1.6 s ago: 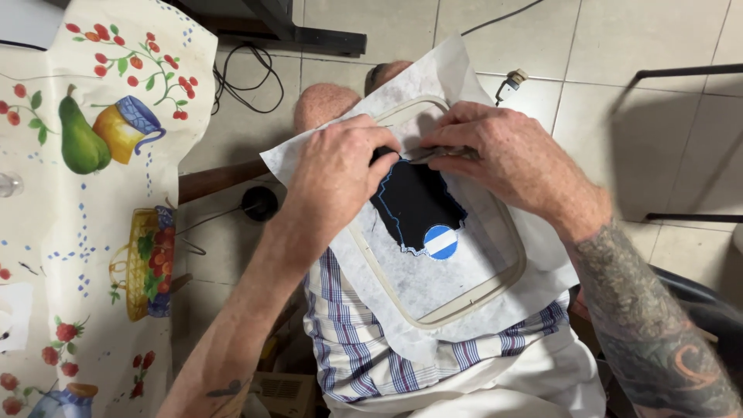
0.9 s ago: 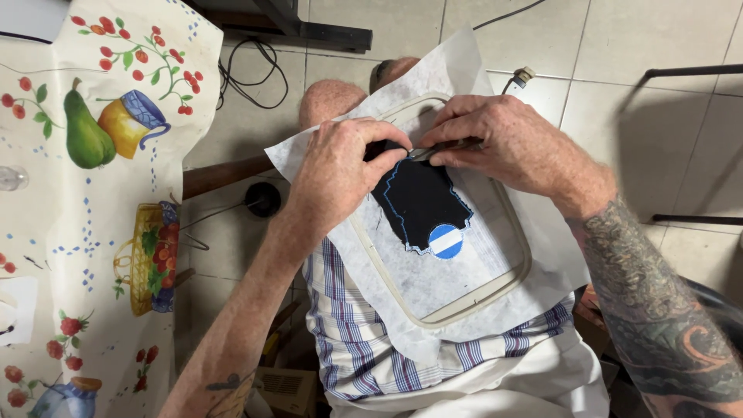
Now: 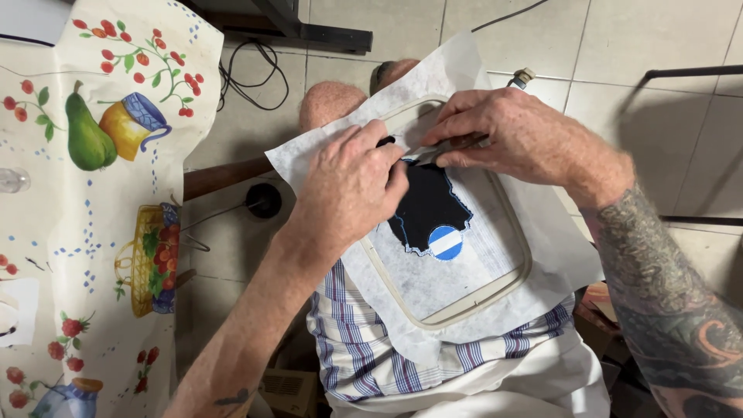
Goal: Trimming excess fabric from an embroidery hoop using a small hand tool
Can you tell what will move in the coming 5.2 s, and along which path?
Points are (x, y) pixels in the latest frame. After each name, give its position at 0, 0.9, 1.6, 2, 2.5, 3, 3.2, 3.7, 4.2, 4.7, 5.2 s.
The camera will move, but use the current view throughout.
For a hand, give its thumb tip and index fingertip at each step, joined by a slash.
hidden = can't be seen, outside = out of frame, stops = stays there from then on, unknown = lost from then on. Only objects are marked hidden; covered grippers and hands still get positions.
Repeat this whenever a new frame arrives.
small metal thread snips: (443, 145) (441, 144) (440, 140) (442, 142) (436, 147) (436, 139) (432, 141) (429, 143) (425, 143) (419, 143) (420, 148)
left hand: (404, 164)/(397, 156) (398, 155)/(405, 150) (395, 148)/(405, 148) (388, 154)/(397, 151) (401, 179)/(386, 164) (394, 171)/(390, 160) (395, 165)/(389, 156) (395, 164)/(391, 159) (393, 165)/(386, 163) stops
right hand: (439, 166)/(418, 143) (432, 163)/(410, 151) (423, 162)/(408, 154) (435, 166)/(411, 146) (433, 169)/(408, 145) (432, 165)/(406, 142) (425, 167)/(405, 152) (416, 172)/(401, 163) (420, 170)/(401, 160) (411, 171)/(395, 168) (418, 176)/(398, 168)

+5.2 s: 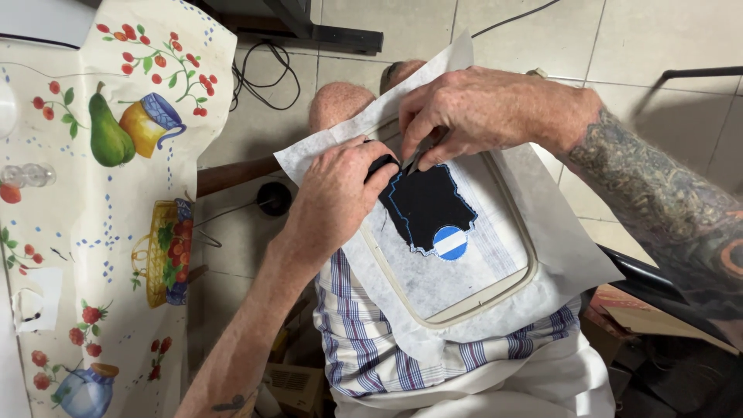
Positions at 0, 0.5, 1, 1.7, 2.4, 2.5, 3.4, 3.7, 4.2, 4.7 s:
embroidery hoop with white backing and black patch: (437, 215) (436, 214) (436, 214) (436, 211) (437, 211) (435, 211) (386, 209) stops
small metal thread snips: (426, 145) (425, 142) (425, 145) (433, 159) (514, 98) (541, 104) (445, 150) (422, 140) (418, 144) (415, 145)
left hand: (397, 164)/(392, 163) (400, 163)/(395, 162) (398, 163)/(392, 161) (396, 161)/(397, 151) (387, 184)/(381, 178) (387, 187)/(383, 179) (361, 159)/(366, 176) (381, 156)/(377, 158) stops
right hand: (424, 173)/(405, 164) (419, 169)/(402, 164) (415, 171)/(402, 166) (411, 183)/(402, 164) (483, 116)/(484, 89) (514, 113)/(520, 92) (430, 172)/(417, 130) (413, 162)/(389, 132) (406, 160)/(390, 143) (405, 162)/(388, 148)

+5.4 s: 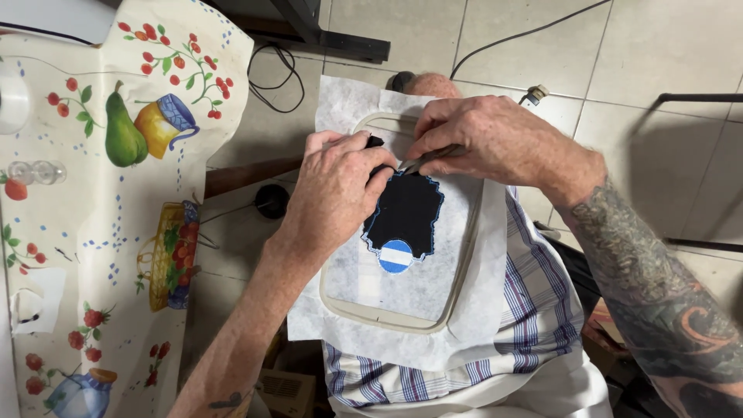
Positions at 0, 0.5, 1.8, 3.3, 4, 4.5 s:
embroidery hoop with white backing and black patch: (401, 225) (398, 227) (399, 224) (418, 216) (424, 217) (425, 220)
small metal thread snips: (431, 156) (426, 184) (424, 181) (572, 193) (488, 169) (488, 170)
left hand: (392, 170)/(391, 168) (384, 171)/(385, 175) (384, 161)/(387, 164) (421, 158)/(461, 153) (413, 163)/(443, 166) (437, 168)/(434, 177)
right hand: (423, 173)/(408, 159) (413, 194)/(407, 164) (407, 193)/(406, 165) (551, 208)/(557, 172) (477, 186)/(467, 153) (477, 185)/(462, 160)

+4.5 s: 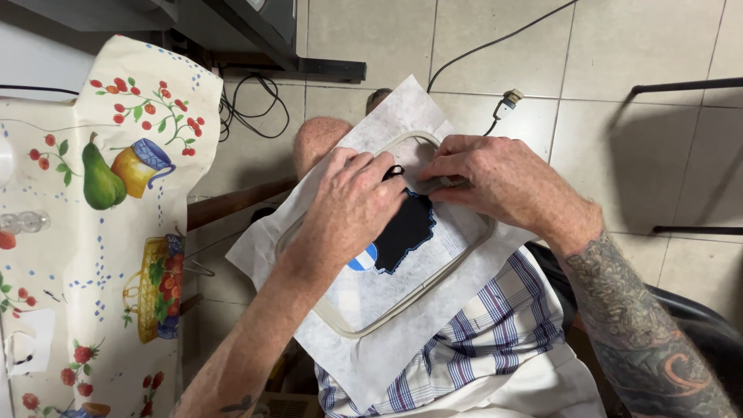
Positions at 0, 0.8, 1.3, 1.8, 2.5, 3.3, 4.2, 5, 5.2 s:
small metal thread snips: (441, 183) (435, 177) (430, 182) (427, 187) (418, 193) (413, 198) (409, 196) (415, 193) (421, 185)
left hand: (395, 185)/(393, 194) (394, 186)/(398, 181) (393, 187)/(395, 182) (384, 178)/(387, 170) (381, 178)/(388, 171) (379, 175)/(386, 168) (376, 174)/(388, 165) (370, 175)/(389, 170) (367, 181)/(381, 181)
right hand: (432, 198)/(417, 176) (416, 195)/(403, 179) (416, 193)/(403, 183) (410, 203)/(406, 179) (401, 199)/(395, 183) (392, 195)/(393, 179) (387, 195)/(389, 177) (393, 201)/(395, 180) (403, 195)/(399, 173)

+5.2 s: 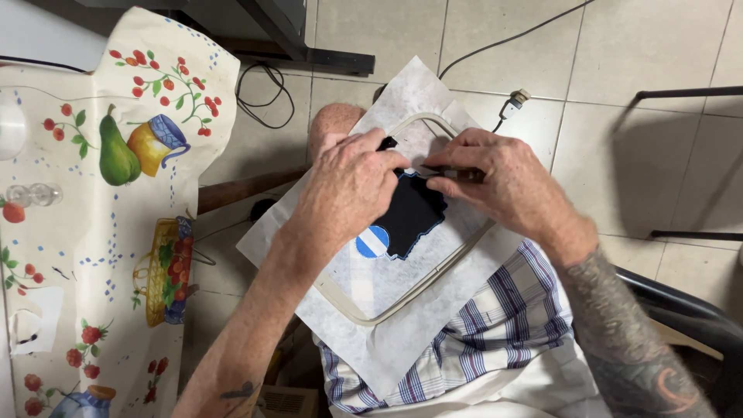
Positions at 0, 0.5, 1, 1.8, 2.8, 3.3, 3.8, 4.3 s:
small metal thread snips: (448, 174) (443, 160) (433, 154) (430, 153) (432, 156) (430, 154) (426, 159) (437, 155)
left hand: (392, 168)/(404, 170) (393, 177)/(396, 172) (393, 173)/(399, 168) (395, 172)/(399, 170) (389, 182)/(403, 163) (394, 175)/(401, 170) (391, 176)/(401, 166) (396, 183)/(403, 168)
right hand: (429, 183)/(426, 161) (427, 181)/(421, 152) (417, 185)/(396, 164) (420, 176)/(406, 171) (427, 177)/(411, 168) (423, 177)/(407, 171) (419, 177)/(399, 168) (425, 174)/(409, 157)

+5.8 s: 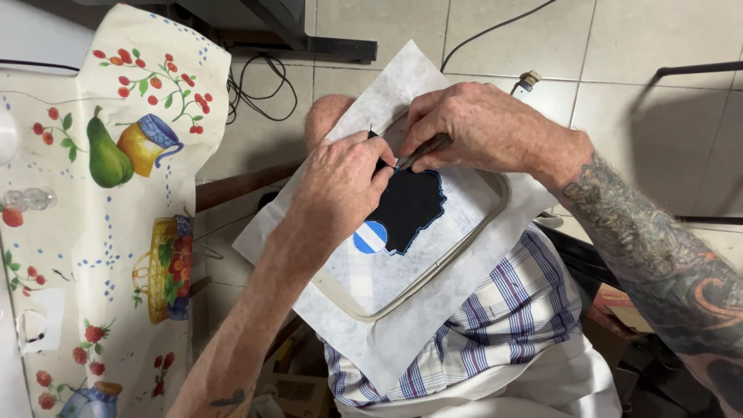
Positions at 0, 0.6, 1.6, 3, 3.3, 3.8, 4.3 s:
small metal thread snips: (424, 150) (422, 152) (421, 156) (417, 158) stops
right hand: (412, 171)/(392, 157) (413, 173)/(393, 163) (412, 175)/(390, 168) (405, 179)/(386, 169) (404, 179)/(385, 172) stops

